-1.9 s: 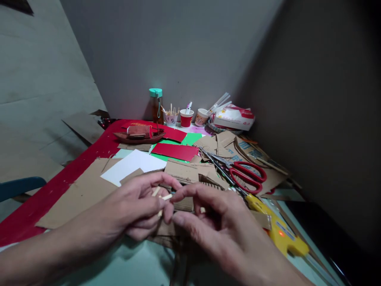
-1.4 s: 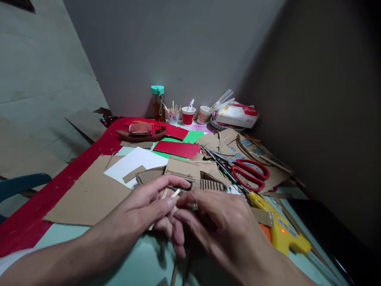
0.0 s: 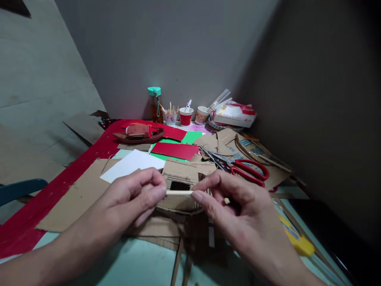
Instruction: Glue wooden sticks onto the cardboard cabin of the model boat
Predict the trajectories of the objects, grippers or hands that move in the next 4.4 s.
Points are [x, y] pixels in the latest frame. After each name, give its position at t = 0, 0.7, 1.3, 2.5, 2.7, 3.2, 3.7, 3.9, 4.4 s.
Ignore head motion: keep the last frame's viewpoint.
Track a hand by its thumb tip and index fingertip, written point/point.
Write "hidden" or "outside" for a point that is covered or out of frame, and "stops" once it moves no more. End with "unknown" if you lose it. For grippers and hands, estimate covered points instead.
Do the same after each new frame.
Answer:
cardboard model boat: [180, 188] [180, 188] [180, 188] [181, 188] [181, 185] [179, 184] [181, 184] [181, 184] [172, 185]
short pale wooden stick: [179, 192] [179, 189] [177, 186] [179, 185] [178, 184] [177, 186] [176, 187] [176, 188] [173, 188]
spare wooden stick: hidden [142, 188] hidden [149, 175] [145, 179] [143, 189] [142, 193] [143, 193] [134, 190]
left hand: [173, 184]/[161, 201] [160, 173]/[154, 178] [152, 177]/[148, 183] [177, 184]/[163, 188] [178, 184]/[173, 184] [176, 193]/[179, 177] [174, 185]/[173, 181] [175, 186]/[173, 177] [165, 180]/[162, 167]
right hand: [197, 191]/[197, 206] [196, 191]/[192, 207] [195, 188]/[190, 203] [196, 190]/[189, 201] [198, 189]/[190, 203] [195, 189]/[190, 209] [197, 192]/[192, 212] [198, 194]/[191, 215] [200, 177]/[196, 174]

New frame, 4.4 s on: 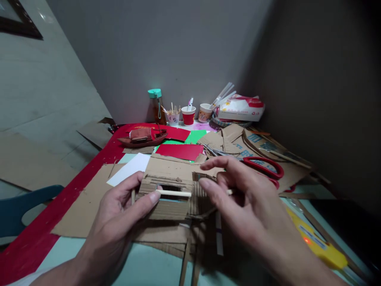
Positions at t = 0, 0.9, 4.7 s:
cardboard model boat: [170, 191] [169, 191] [167, 205]
spare wooden stick: [133, 197] [132, 199] [123, 210]
left hand: [164, 185]/[163, 171] [164, 189]/[165, 169] [157, 196]/[164, 184]
right hand: [201, 180]/[198, 177] [194, 195]/[191, 197] unknown

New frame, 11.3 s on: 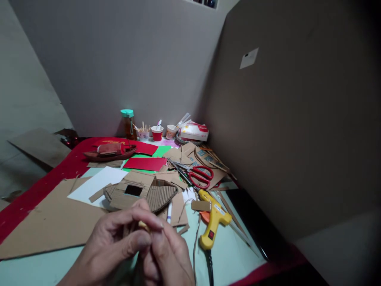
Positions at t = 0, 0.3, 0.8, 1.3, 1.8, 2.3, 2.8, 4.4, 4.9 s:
short pale wooden stick: [143, 226] [135, 207] [146, 189] [145, 181] [140, 159] [149, 164] [162, 165] hidden hidden
spare wooden stick: hidden hidden [134, 193] [126, 185] [118, 165] hidden hidden hidden hidden
red-handled scissors: [194, 173] [194, 173] [194, 173] [192, 174] [208, 163] [172, 181] [176, 184] [171, 189] [176, 188]
left hand: [154, 228]/[156, 222] [139, 180]/[134, 202] [150, 188]/[154, 186] [143, 179]/[145, 193] [139, 157]/[147, 170] [152, 159]/[159, 170] [159, 165]/[169, 167] unknown

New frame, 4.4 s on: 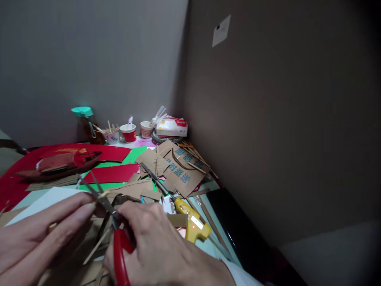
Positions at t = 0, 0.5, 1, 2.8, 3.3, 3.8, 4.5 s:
short pale wooden stick: hidden hidden [76, 181] hidden hidden [53, 254] [36, 216]
spare wooden stick: hidden hidden [22, 206] hidden hidden hidden outside
red-handled scissors: [116, 226] [122, 224] [127, 221] [179, 175] stops

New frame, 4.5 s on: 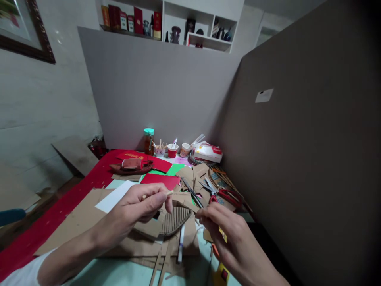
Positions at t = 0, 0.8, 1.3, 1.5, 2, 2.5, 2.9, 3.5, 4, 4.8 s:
cardboard model boat: [160, 220] [160, 220] [154, 215] [155, 218] [160, 211] [163, 211] [161, 215] [159, 213] stops
short pale wooden stick: [168, 193] [164, 234] [163, 205] [158, 213] [160, 209] [161, 210] stops
spare wooden stick: [144, 197] [141, 246] [136, 227] [134, 221] [129, 205] [129, 210] [127, 213] [128, 213] [129, 215] [128, 217]
left hand: [168, 189]/[168, 211] [164, 238]/[157, 259] [145, 199]/[139, 207] [148, 208]/[141, 211] [150, 201]/[142, 212] [154, 203]/[151, 211] [152, 204]/[148, 213] [157, 209]/[161, 204] stops
right hand: [208, 219]/[197, 227] [163, 228]/[161, 235] [166, 207]/[163, 212] [166, 212]/[162, 217] [171, 208]/[165, 209] [173, 208]/[168, 208] [172, 211]/[166, 209] [174, 209]/[178, 195] [167, 211]/[165, 208] [165, 212]/[164, 209]

